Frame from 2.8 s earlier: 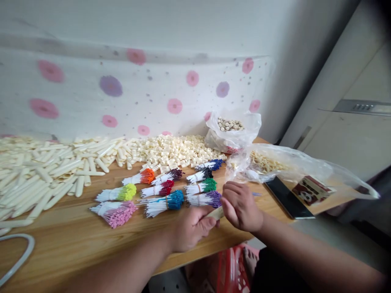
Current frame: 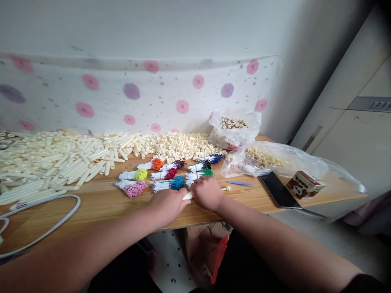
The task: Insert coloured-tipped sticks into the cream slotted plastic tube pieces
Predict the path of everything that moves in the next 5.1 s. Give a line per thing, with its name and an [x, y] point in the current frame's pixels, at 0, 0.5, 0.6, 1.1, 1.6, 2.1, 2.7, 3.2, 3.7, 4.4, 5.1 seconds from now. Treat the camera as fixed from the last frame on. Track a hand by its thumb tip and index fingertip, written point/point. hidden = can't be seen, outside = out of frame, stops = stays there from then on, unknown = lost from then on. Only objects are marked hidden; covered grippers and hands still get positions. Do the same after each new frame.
cream slotted plastic tube: [188, 196] [184, 205] [182, 203] [140, 150] [147, 157] [146, 156] [152, 160] [152, 166] [153, 171] stops
orange-tipped stick: hidden hidden hidden hidden hidden [156, 167] [160, 161] [171, 148] [154, 159] stops
left hand: [187, 200]/[182, 201] [180, 207]/[175, 206] [179, 204]/[173, 203] [144, 155]/[143, 155] [147, 163]/[146, 160] [150, 161]/[149, 161] [159, 165]/[159, 167] [157, 168]/[157, 169] [157, 170]/[157, 172] stops
right hand: [194, 193]/[195, 193] [187, 205]/[192, 205] [186, 201]/[191, 202] [160, 161]/[159, 163] [156, 164]/[156, 165] [167, 161]/[168, 164] [162, 162]/[160, 160] [175, 151]/[170, 146] [160, 162]/[153, 159] stops

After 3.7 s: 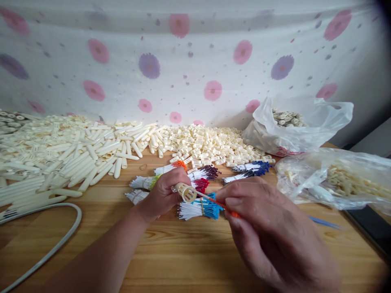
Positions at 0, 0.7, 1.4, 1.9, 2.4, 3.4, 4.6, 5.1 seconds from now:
cream slotted plastic tube: [185, 192] [186, 192] [185, 193] [189, 178] [189, 175] [138, 148] [172, 168] [171, 185]
orange-tipped stick: [215, 203] [210, 201] [211, 199] [202, 180] hidden hidden hidden hidden
yellow-tipped stick: hidden hidden hidden hidden hidden hidden [177, 184] [197, 202]
left hand: [192, 191]/[190, 192] [191, 193]/[190, 193] [190, 196]/[191, 191] [183, 183]/[189, 176] [184, 178]/[186, 171] [133, 151]/[146, 157] [186, 179]/[182, 183] [184, 183]/[182, 185]
right hand: [232, 211]/[220, 207] [228, 211]/[215, 205] [226, 209]/[215, 204] [210, 182]/[202, 180] [205, 176]/[203, 181] [155, 183]/[158, 182] [187, 176]/[187, 175] [217, 209]/[199, 220]

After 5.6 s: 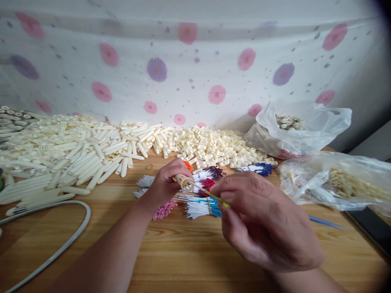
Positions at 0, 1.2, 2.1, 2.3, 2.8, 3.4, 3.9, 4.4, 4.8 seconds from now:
cream slotted plastic tube: [185, 182] [188, 174] [184, 167] [165, 151] [165, 155] [191, 173] [175, 164] [172, 165] [177, 178]
yellow-tipped stick: [209, 194] [201, 178] hidden hidden hidden hidden hidden hidden hidden
pink-tipped stick: hidden hidden hidden hidden hidden [180, 191] [193, 171] [201, 171] [210, 191]
left hand: [194, 180]/[194, 184] [184, 181]/[194, 170] [184, 169]/[181, 162] [162, 153]/[169, 159] [161, 155]/[170, 163] [185, 178]/[185, 177] [191, 174]/[188, 178] [191, 170]/[190, 172] [189, 174]/[189, 177]
right hand: [223, 202]/[215, 210] [211, 185]/[202, 181] [208, 174]/[201, 169] [180, 194]/[175, 195] [171, 194]/[172, 196] [203, 185]/[198, 187] [202, 170]/[197, 168] [214, 173]/[211, 172] [232, 204]/[222, 213]

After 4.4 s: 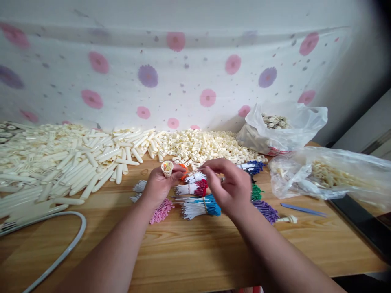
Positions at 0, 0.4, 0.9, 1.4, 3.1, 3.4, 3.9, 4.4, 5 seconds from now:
cream slotted plastic tube: [167, 168] [172, 181] [177, 182] [180, 174] hidden [187, 176] [190, 180] [221, 181] [214, 191]
pink-tipped stick: [194, 173] [201, 189] [186, 185] hidden hidden hidden hidden hidden hidden
dark brown-tipped stick: hidden hidden hidden hidden hidden hidden [213, 179] [244, 184] [238, 195]
left hand: [186, 173]/[185, 174] [184, 176]/[184, 179] [187, 180]/[186, 178] [177, 178]/[184, 169] unknown
right hand: [206, 173]/[203, 173] [220, 199]/[211, 207] [193, 192]/[186, 187] [195, 177]/[192, 178] [215, 170]/[211, 172] [210, 169]/[207, 169] [228, 167]/[230, 172] [253, 185]/[248, 182] [246, 186]/[247, 189]

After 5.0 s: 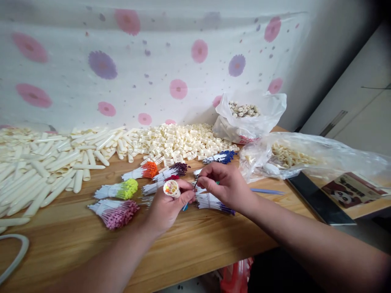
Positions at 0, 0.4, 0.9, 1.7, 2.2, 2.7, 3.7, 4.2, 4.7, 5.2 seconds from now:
cream slotted plastic tube: [172, 190] [170, 188] [180, 198] [183, 198] [186, 187] [183, 183] [182, 181] [148, 162] [155, 166] [162, 170]
dark brown-tipped stick: [192, 190] [194, 195] [223, 213] [200, 207] [195, 192] hidden hidden hidden hidden hidden
left hand: [194, 190]/[194, 196] [194, 194]/[196, 198] [191, 189]/[190, 195] [194, 192]/[190, 196] [181, 192]/[189, 181] [182, 189]/[182, 178] [182, 184]/[180, 178] [158, 161]/[157, 167] unknown
right hand: [201, 180]/[202, 183] [200, 189]/[199, 189] [239, 225]/[230, 236] [214, 218]/[202, 224] [208, 192]/[203, 196] [203, 186]/[199, 186] [200, 186]/[192, 187] [182, 176]/[181, 179] [175, 179]/[176, 180] [190, 176]/[187, 176]

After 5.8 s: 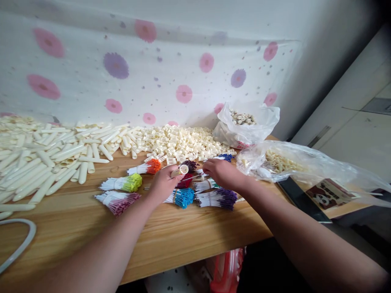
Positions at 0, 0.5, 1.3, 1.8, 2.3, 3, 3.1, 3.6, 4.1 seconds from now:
cream slotted plastic tube: [180, 171] [181, 175] [174, 184] [180, 188] [180, 186] [184, 179] [185, 178] [183, 175] [182, 170]
red-tipped stick: [192, 177] [195, 179] [231, 194] [196, 196] [191, 193] [192, 182] [191, 181] hidden hidden
left hand: [186, 174]/[184, 178] [196, 182]/[193, 187] [187, 175]/[186, 178] [190, 179]/[190, 184] [187, 179]/[189, 183] [183, 183]/[191, 173] [184, 182]/[191, 175] [187, 181]/[183, 173] [184, 176]/[177, 169]
right hand: [207, 171]/[206, 174] [202, 178]/[197, 176] [242, 205]/[236, 207] [209, 203]/[199, 202] [204, 203]/[193, 202] [199, 182]/[197, 183] [199, 181]/[197, 182] [201, 177]/[196, 179] [197, 175]/[189, 174]

